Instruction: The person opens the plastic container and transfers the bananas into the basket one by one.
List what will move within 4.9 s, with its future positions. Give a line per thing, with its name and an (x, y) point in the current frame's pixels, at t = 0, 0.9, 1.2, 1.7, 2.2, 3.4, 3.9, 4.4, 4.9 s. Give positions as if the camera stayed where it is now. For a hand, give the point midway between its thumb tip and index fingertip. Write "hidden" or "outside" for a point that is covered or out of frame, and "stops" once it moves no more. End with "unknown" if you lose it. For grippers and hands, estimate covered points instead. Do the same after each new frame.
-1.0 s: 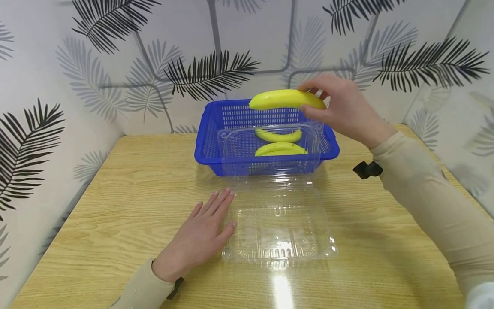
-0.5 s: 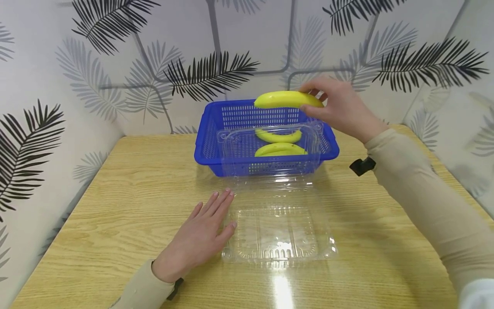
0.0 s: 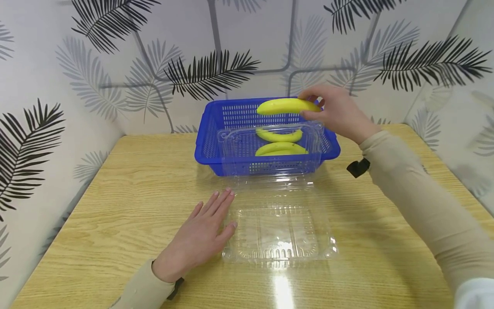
yellow banana: (289, 106) (284, 123) (281, 128) (279, 136) (279, 140) (279, 145) stops
right hand: (298, 112) (292, 126) (289, 131) (287, 137) (285, 141) stops

